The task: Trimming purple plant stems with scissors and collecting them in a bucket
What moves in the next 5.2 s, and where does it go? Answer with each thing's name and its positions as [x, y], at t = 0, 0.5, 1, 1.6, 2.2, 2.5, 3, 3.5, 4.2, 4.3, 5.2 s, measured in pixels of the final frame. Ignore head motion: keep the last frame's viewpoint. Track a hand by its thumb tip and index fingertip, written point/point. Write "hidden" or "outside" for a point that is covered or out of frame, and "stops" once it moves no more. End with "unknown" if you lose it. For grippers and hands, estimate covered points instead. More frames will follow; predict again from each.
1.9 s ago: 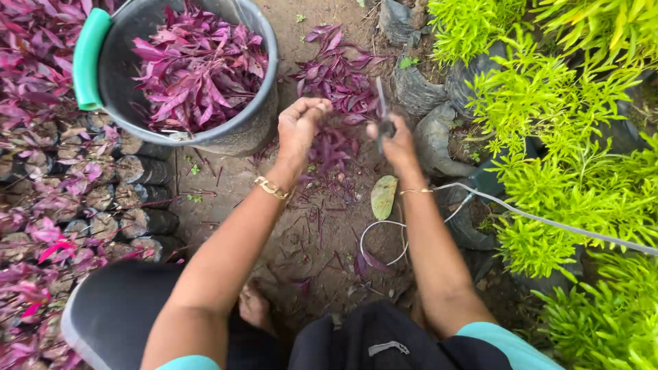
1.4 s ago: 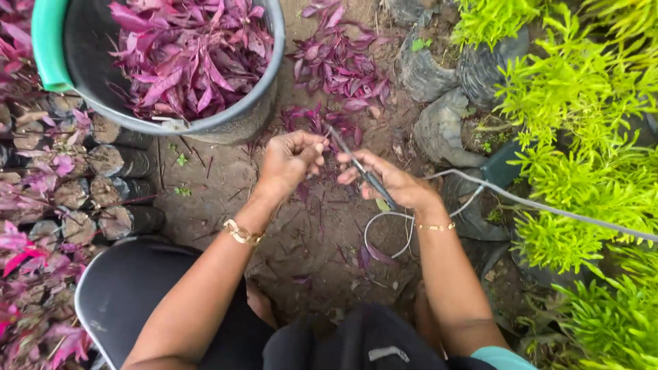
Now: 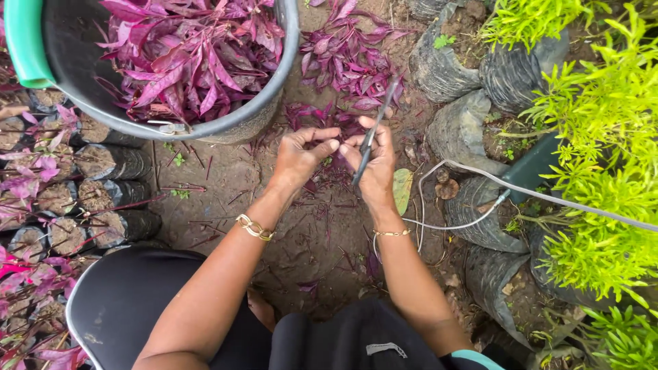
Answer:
black-handled scissors: [372, 134] [370, 135] [362, 160] [404, 100] [382, 118] [378, 137] [365, 167] [392, 98] [383, 129] [387, 126] [373, 163]
bunch of purple cuttings: [323, 159] [323, 148] [319, 152] [309, 160] [315, 149] [327, 158] [316, 154] [307, 157] [323, 158] [329, 158] [319, 153]
left hand: [336, 143]/[336, 130] [333, 135]/[335, 136] [330, 135]/[339, 130] [314, 121]/[324, 131] [333, 140]/[338, 129] [346, 151]/[349, 151] [333, 138]/[340, 139] [322, 137]/[327, 138] [350, 143]/[349, 133] [353, 149]/[356, 137] [339, 143]/[346, 139]
right hand: [342, 148]/[364, 122] [342, 159]/[357, 121] [352, 185]/[347, 150] [393, 111]/[403, 97] [373, 136]/[383, 101] [358, 149]/[378, 94] [356, 194]/[350, 161] [386, 117]/[393, 96] [372, 148]/[378, 105] [370, 150]/[381, 103] [362, 191]/[358, 158]

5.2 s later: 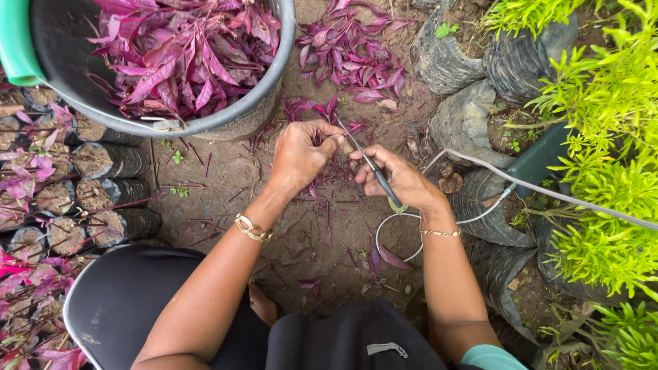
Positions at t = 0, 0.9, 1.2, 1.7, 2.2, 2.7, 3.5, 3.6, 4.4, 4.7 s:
black-handled scissors: [370, 162] [372, 117] [377, 144] [360, 165] [318, 182] [323, 151] [386, 149] [384, 152] [365, 176] [360, 172]
bunch of purple cuttings: [315, 154] [305, 158] [312, 162] [310, 167] [289, 164] [268, 172] [305, 165] [306, 167] [301, 171] [298, 173]
left hand: [335, 144]/[342, 140] [328, 146]/[332, 136] [329, 144]/[333, 138] [328, 148]/[333, 146] [311, 123]/[304, 138] [291, 169]/[286, 161] [332, 146]/[334, 142] [331, 143]/[332, 141] [332, 148]/[330, 151] [331, 149]/[329, 153]
right hand: [360, 192]/[355, 158] [344, 133]/[362, 106] [360, 163]/[359, 132] [349, 189]/[344, 163] [321, 186]/[318, 165] [318, 172]/[324, 155] [362, 161]/[367, 139] [364, 169]/[369, 136] [360, 208]/[349, 171] [355, 196]/[349, 169]

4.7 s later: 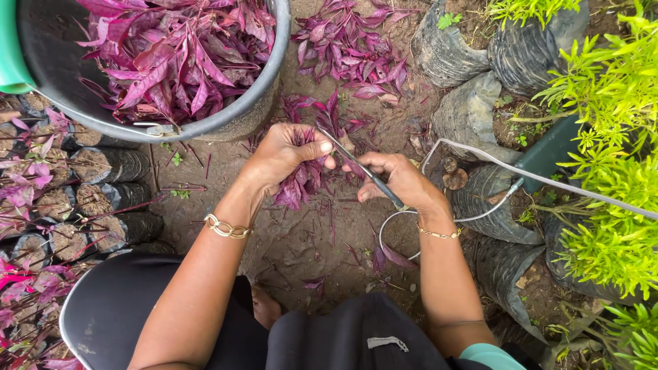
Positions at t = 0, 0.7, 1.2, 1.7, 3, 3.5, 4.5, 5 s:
black-handled scissors: [363, 170] [332, 128] [366, 159] [400, 149] [366, 177] [302, 98] [375, 136] [372, 146]
bunch of purple cuttings: [300, 172] [136, 35] hidden hidden hidden hidden hidden hidden
purple leafy sprig: hidden hidden hidden hidden [331, 162] [248, 116] hidden hidden
left hand: [333, 146]/[331, 151] [208, 21]/[182, 9] [343, 174]/[335, 124] [342, 200]/[333, 186] [339, 157]/[343, 152] [250, 85]/[247, 73] [312, 126]/[315, 115] [340, 125]/[343, 118]
right hand: [359, 194]/[352, 167] [342, 152]/[342, 132] [362, 180]/[391, 112] [377, 162]/[396, 131] [356, 197]/[353, 170] [305, 129]/[314, 103] [338, 157]/[364, 120] [350, 160]/[360, 124]

